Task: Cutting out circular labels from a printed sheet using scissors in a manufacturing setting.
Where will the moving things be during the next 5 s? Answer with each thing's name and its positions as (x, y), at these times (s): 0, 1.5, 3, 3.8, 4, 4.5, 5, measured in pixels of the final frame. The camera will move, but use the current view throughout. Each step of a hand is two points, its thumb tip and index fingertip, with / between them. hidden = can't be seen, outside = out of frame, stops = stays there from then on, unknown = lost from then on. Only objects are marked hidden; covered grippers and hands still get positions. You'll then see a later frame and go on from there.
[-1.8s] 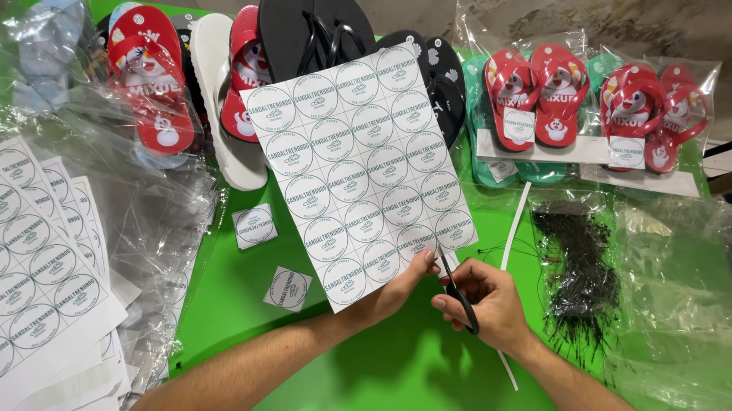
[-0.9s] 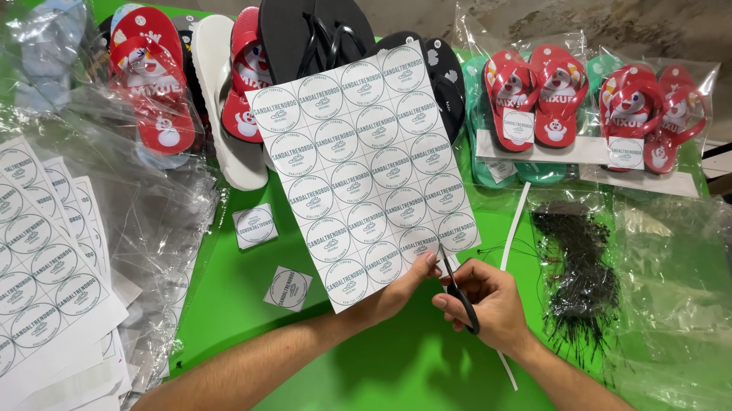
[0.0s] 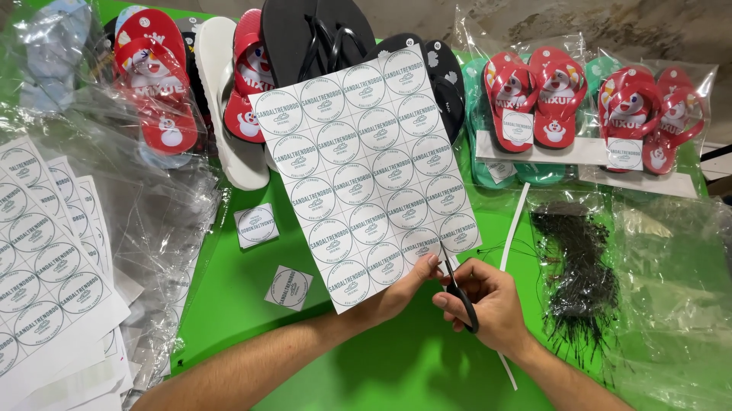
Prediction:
left hand: (435, 258)/(438, 280) (436, 262)/(448, 276) (439, 264)/(449, 276) (442, 266)/(454, 284) (441, 267)/(452, 283) (446, 268)/(450, 301) (442, 269)/(450, 288)

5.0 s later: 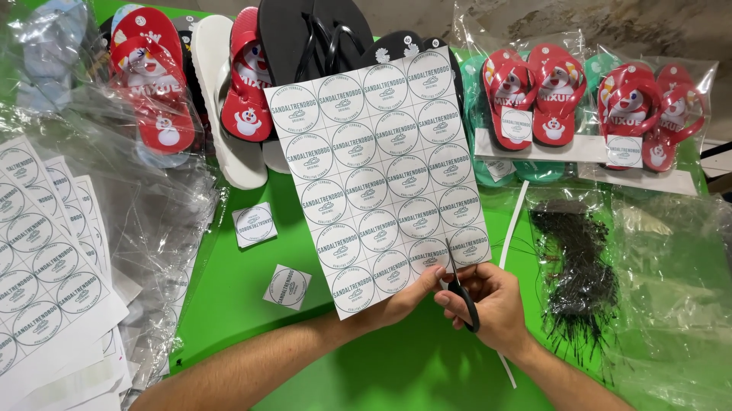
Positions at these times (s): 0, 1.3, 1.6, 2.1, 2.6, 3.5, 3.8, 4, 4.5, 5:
printed sheet of circular labels: (379, 179) (380, 180) (380, 180) (381, 180) (382, 181) (385, 180) (387, 179) (384, 175) (367, 163) (428, 155)
black-handled scissors: (457, 284) (456, 283) (456, 282) (457, 283) (457, 283) (457, 283) (456, 283) (454, 286) (457, 337) (509, 251)
left hand: (440, 267)/(449, 287) (444, 271)/(461, 296) (444, 272)/(459, 305) (445, 272)/(453, 305) (446, 273)/(453, 307) (445, 274)/(450, 305) (445, 273)/(451, 304) (437, 266)/(455, 266) (405, 249)/(406, 224) (412, 264)/(418, 275)
right hand: (439, 297)/(448, 282) (439, 297)/(447, 278) (439, 296)/(449, 279) (439, 298)/(449, 279) (439, 297)/(449, 281) (439, 296)/(449, 279) (438, 297)/(448, 279) (435, 301)/(443, 279) (440, 357)/(444, 327) (481, 255)/(495, 246)

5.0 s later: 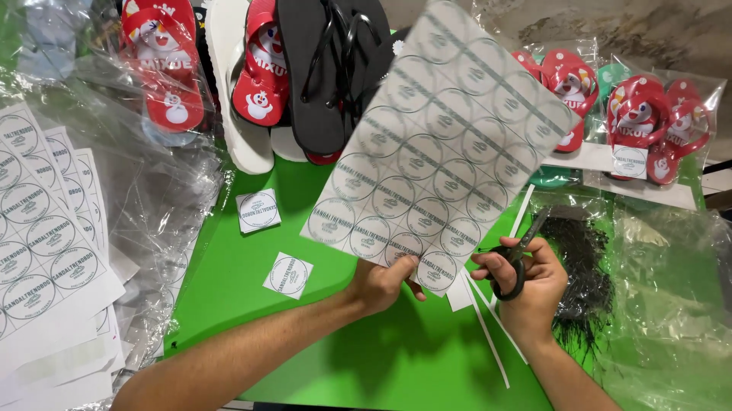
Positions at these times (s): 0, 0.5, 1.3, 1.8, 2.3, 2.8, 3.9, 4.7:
printed sheet of circular labels: (440, 151) (475, 174) (409, 152) (421, 158) (431, 154) (435, 158) (436, 160) (429, 160)
black-handled scissors: (515, 252) (518, 264) (469, 297) (467, 292) stops
left hand: (417, 259)/(422, 271) (430, 252)/(432, 262) (400, 216)/(410, 202) (419, 237)/(411, 256) (420, 236)/(414, 253) (421, 238)/(421, 227) (421, 239)/(421, 221) (420, 241)/(419, 228)
right hand: (487, 254)/(501, 247) (489, 257)/(512, 249) (455, 319)/(461, 300) (451, 311)/(456, 294) stops

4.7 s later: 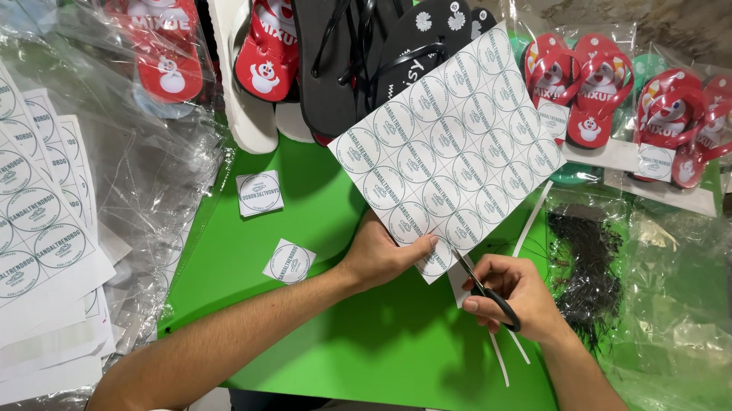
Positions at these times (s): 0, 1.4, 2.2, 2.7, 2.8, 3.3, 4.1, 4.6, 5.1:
left hand: (434, 237)/(434, 224) (435, 236)/(439, 256) (436, 235)/(446, 244) (436, 235)/(446, 243) (436, 234)/(447, 238) (436, 235)/(444, 248) (438, 238)/(443, 254) stops

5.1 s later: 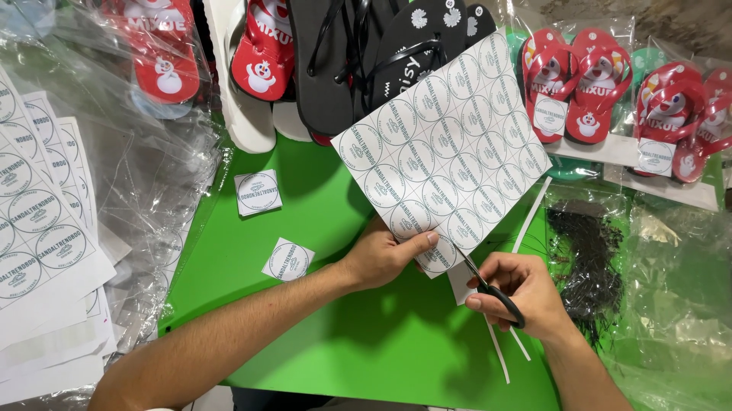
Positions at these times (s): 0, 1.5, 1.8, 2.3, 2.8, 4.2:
printed sheet of circular labels: (447, 152) (447, 156) (448, 157) (449, 159) (448, 161) (450, 166)
left hand: (437, 238)/(440, 255) (438, 241)/(450, 250) (438, 242)/(450, 253) (439, 244)/(453, 253) stops

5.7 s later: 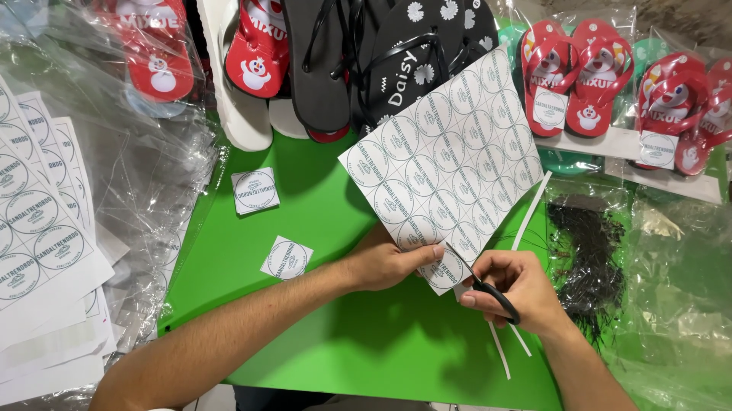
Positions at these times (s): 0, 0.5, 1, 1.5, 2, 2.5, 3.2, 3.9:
black-handled scissors: (478, 283) (478, 283) (477, 284) (476, 283) (476, 284) (476, 284) (504, 263) (524, 243)
left hand: (441, 251)/(461, 258) (441, 252)/(463, 255) (442, 253)/(463, 256) (448, 253)/(456, 259) (455, 251)/(449, 264) (451, 250)/(446, 263) (452, 250)/(449, 255) (458, 263)/(454, 256)
right hand: (462, 301)/(474, 286) (461, 301)/(474, 287) (461, 301)/(473, 286) (458, 302)/(467, 286) (460, 302)/(465, 287) (459, 301)/(466, 287) (471, 269)/(487, 252) (491, 244)/(511, 231)

